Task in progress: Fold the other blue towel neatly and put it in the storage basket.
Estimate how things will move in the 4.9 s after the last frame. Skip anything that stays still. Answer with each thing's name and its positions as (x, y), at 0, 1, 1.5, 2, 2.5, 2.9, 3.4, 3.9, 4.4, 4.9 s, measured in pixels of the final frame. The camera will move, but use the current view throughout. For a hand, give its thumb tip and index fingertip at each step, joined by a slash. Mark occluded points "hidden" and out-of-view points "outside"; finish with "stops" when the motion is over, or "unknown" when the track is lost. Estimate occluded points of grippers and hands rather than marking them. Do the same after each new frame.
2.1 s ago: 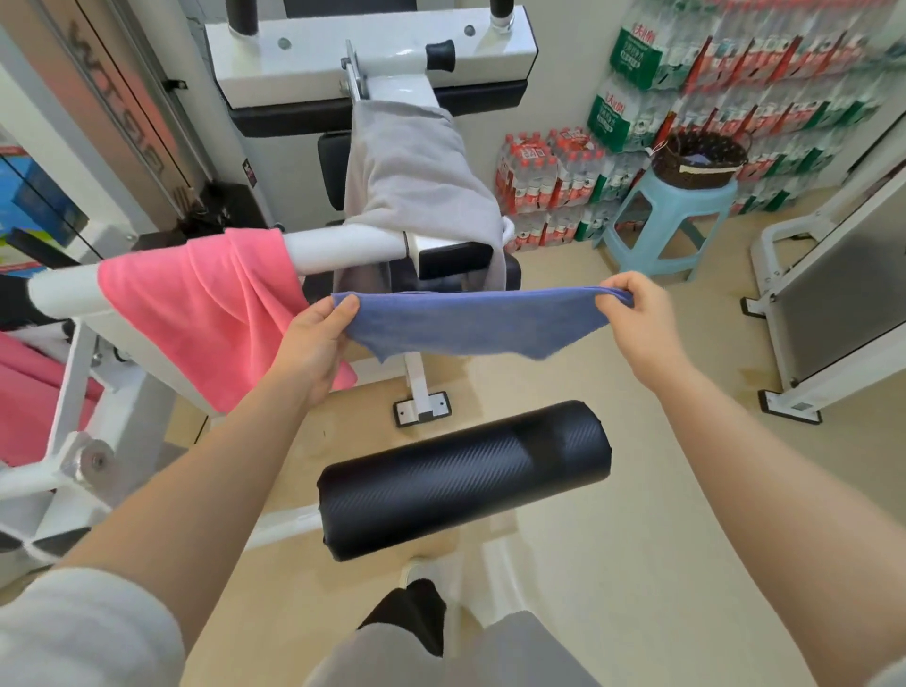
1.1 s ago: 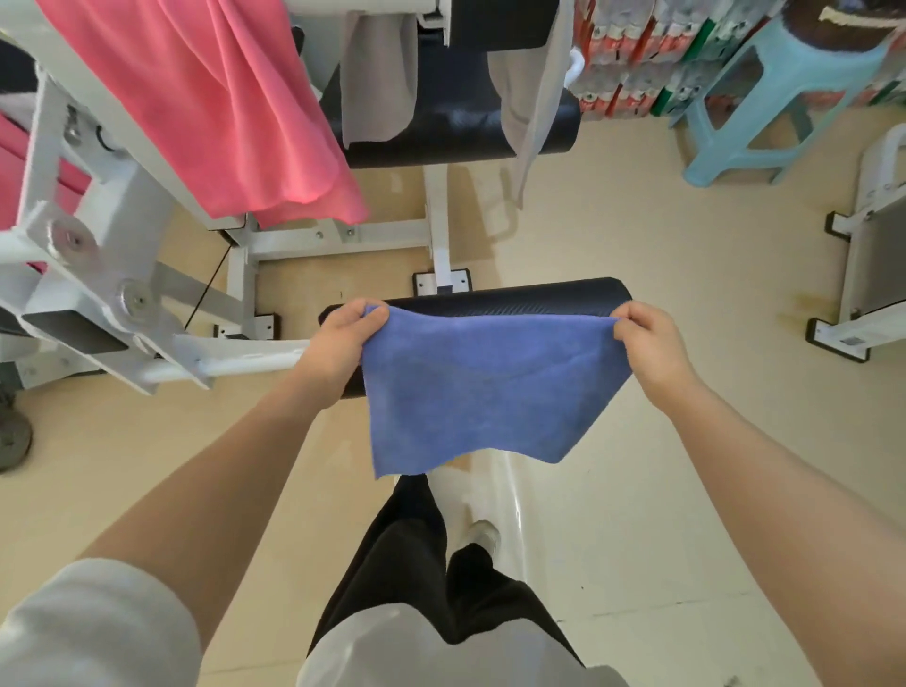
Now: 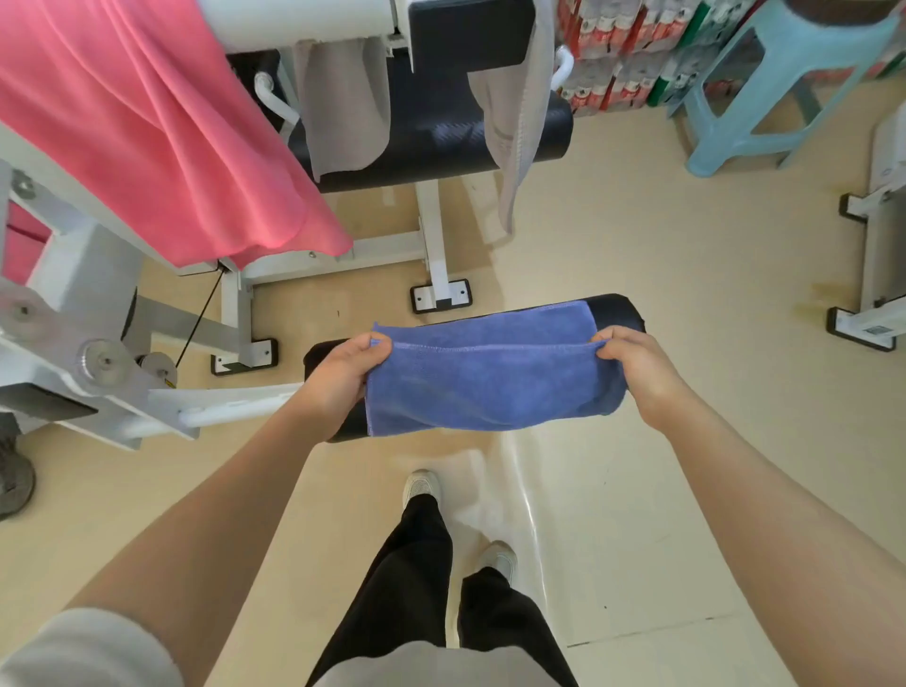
blue towel: (493, 373) (484, 359) (485, 362) (483, 362) (481, 362) (485, 362) (491, 365) (426, 352) (412, 359) (414, 362)
left hand: (391, 342)/(397, 359) (373, 312)/(345, 296) (378, 409)/(377, 408) (374, 405)/(384, 411) (501, 396)/(492, 349) (435, 417)/(401, 333) (513, 401)/(494, 323) (364, 316)/(399, 331) (366, 340)/(373, 321) (397, 429)/(392, 341)
right hand: (599, 354)/(593, 353) (598, 303)/(611, 301) (584, 396)/(580, 385) (583, 395)/(590, 399) (566, 349)/(600, 336) (562, 349)/(577, 348) (556, 343)/(544, 327) (379, 343)/(396, 330) (419, 363)/(449, 323) (402, 410)/(445, 313)

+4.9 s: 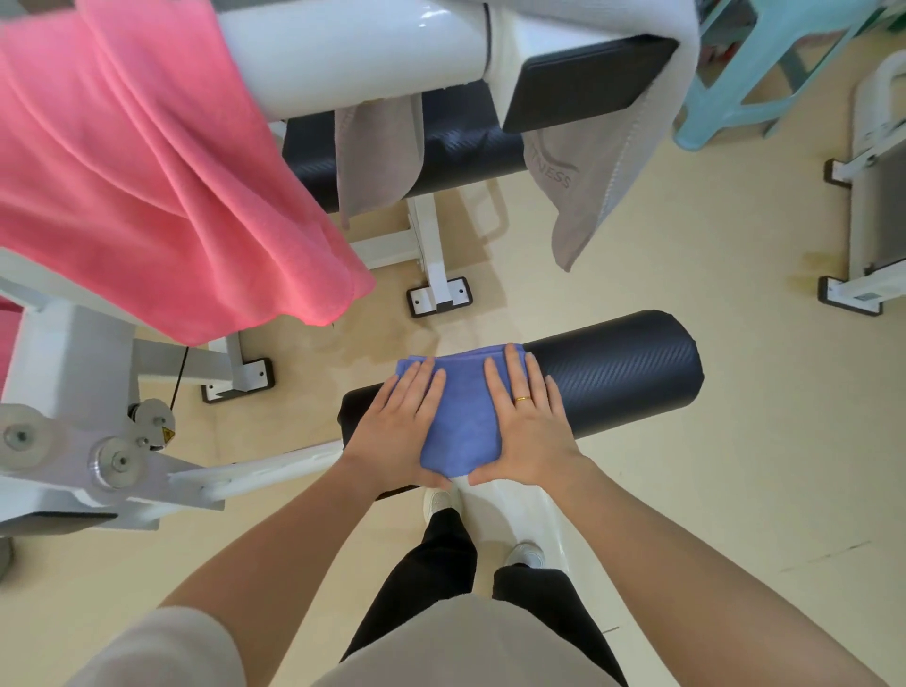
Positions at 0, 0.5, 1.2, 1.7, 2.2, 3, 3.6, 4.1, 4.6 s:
blue towel: (462, 411) (466, 415) (456, 409) (460, 407) (462, 413) (497, 389) (869, 257) outside outside
left hand: (455, 490)/(430, 385) (423, 370)/(418, 359) (398, 358)/(378, 343) (410, 436)/(403, 450) (420, 454)/(412, 468) (430, 358)/(439, 359) (772, 200)/(822, 250) outside outside
right hand: (457, 468)/(490, 355) (514, 369)/(506, 343) (506, 354)/(510, 353) (534, 476)/(525, 463) (560, 468)/(539, 456) (530, 387)/(501, 371) outside/(888, 231) outside outside

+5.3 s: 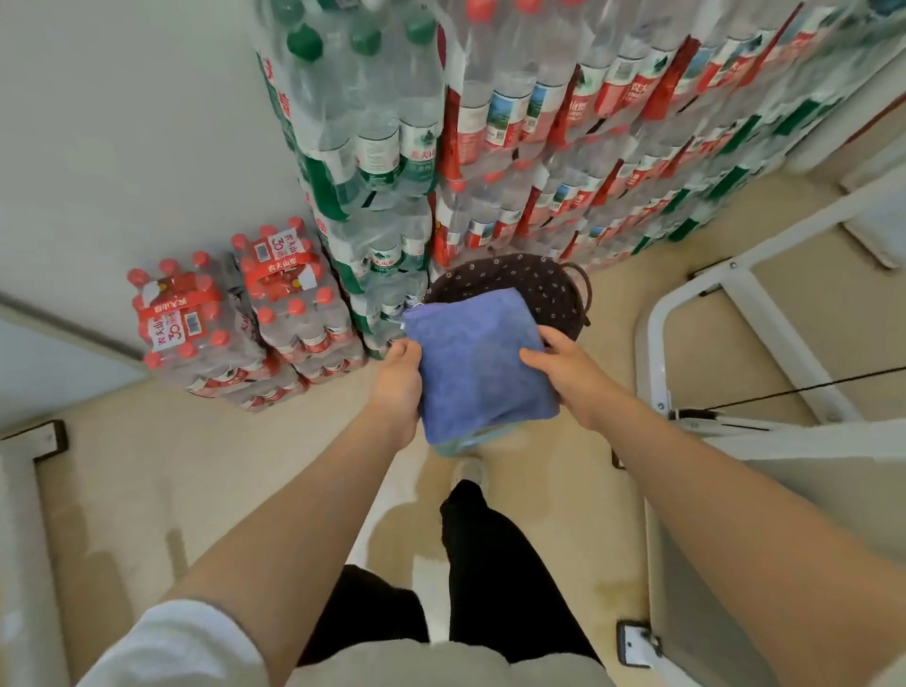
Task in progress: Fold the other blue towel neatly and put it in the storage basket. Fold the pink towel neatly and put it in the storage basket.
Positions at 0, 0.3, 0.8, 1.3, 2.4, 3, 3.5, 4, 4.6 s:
blue towel: (478, 365) (501, 335) (496, 334) (496, 333) hidden hidden hidden hidden hidden
left hand: (421, 340)/(438, 344) (464, 298)/(475, 311) (487, 323)/(481, 299) (480, 356)/(470, 304) outside unknown
right hand: (518, 349)/(514, 331) (520, 309)/(524, 307) (498, 336)/(507, 291) (517, 342)/(513, 312) outside outside unknown

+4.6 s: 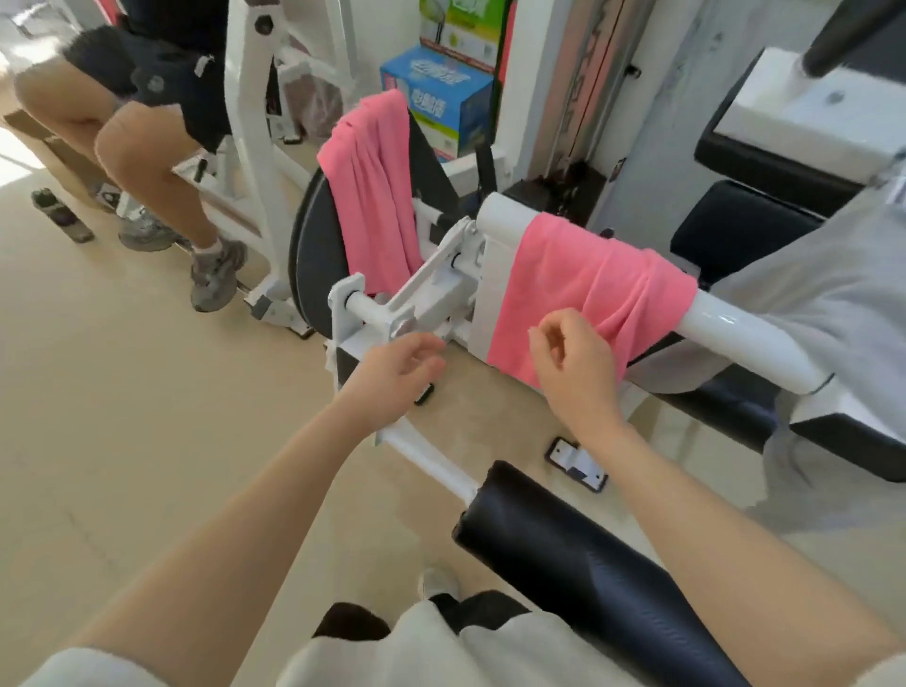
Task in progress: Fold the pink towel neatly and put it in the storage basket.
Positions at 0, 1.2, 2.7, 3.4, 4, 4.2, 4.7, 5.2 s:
pink towel: (587, 297) (492, 374) (633, 605) (669, 630) outside outside outside outside
left hand: (439, 354)/(446, 343) (496, 316)/(514, 325) (633, 533)/(640, 534) (732, 616)/(711, 636) (779, 668)/(799, 664) (706, 594)/(700, 614) (694, 545)/(728, 533) (777, 680)/outside
right hand: (533, 329)/(535, 341) (442, 441)/(422, 446) (786, 636)/(795, 611) (837, 665)/(821, 610) outside outside outside/(826, 668) outside

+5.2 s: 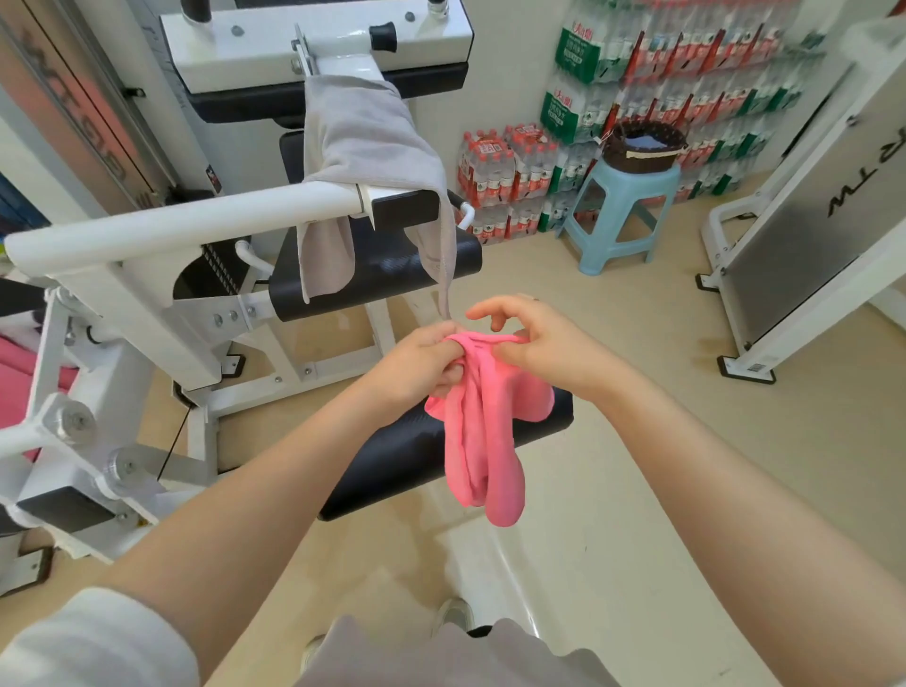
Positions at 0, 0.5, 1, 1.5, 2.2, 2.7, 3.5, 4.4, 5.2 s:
pink towel: (486, 418) (446, 393) (433, 384) (432, 394) (444, 385) (449, 422) (428, 394) (390, 366) (378, 292)
left hand: (457, 348)/(475, 354) (379, 315)/(403, 320) (358, 315)/(383, 318) (331, 311)/(337, 321) (436, 300)/(446, 294) (423, 310)/(462, 327) (364, 258)/(383, 275) (280, 279)/(301, 287) (259, 257)/(279, 258)
right hand: (492, 349)/(463, 324) (472, 334)/(468, 344) (462, 336)/(460, 307) (489, 294)/(481, 285) (425, 316)/(407, 310) (417, 328)/(436, 325) (458, 305)/(453, 347) (491, 319)/(513, 329) (466, 247)/(485, 253)

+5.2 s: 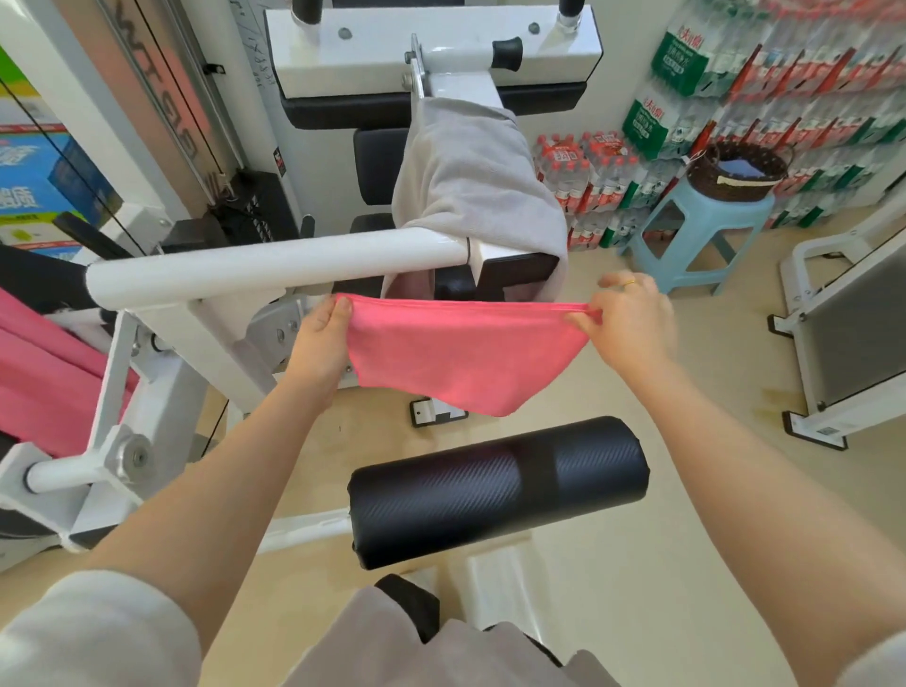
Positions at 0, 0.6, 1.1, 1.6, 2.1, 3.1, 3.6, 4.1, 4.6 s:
pink towel: (464, 348) (491, 481) (482, 524) (461, 483) (461, 481) (476, 505) stops
left hand: (342, 298)/(361, 297) (374, 455)/(392, 472) (370, 552)/(383, 577) (356, 451)/(368, 465) (360, 464)/(378, 477) (387, 499)/(387, 511) (407, 498)/(411, 474) (444, 544)/(419, 482) (471, 531)/(464, 481)
right hand: (571, 310)/(590, 316) (595, 482)/(603, 481) (587, 536)/(590, 538) (537, 433)/(525, 435) (533, 414)/(539, 441) (553, 453)/(553, 461) (549, 457)/(559, 429) (512, 504)/(515, 461) (568, 476)/(588, 459)

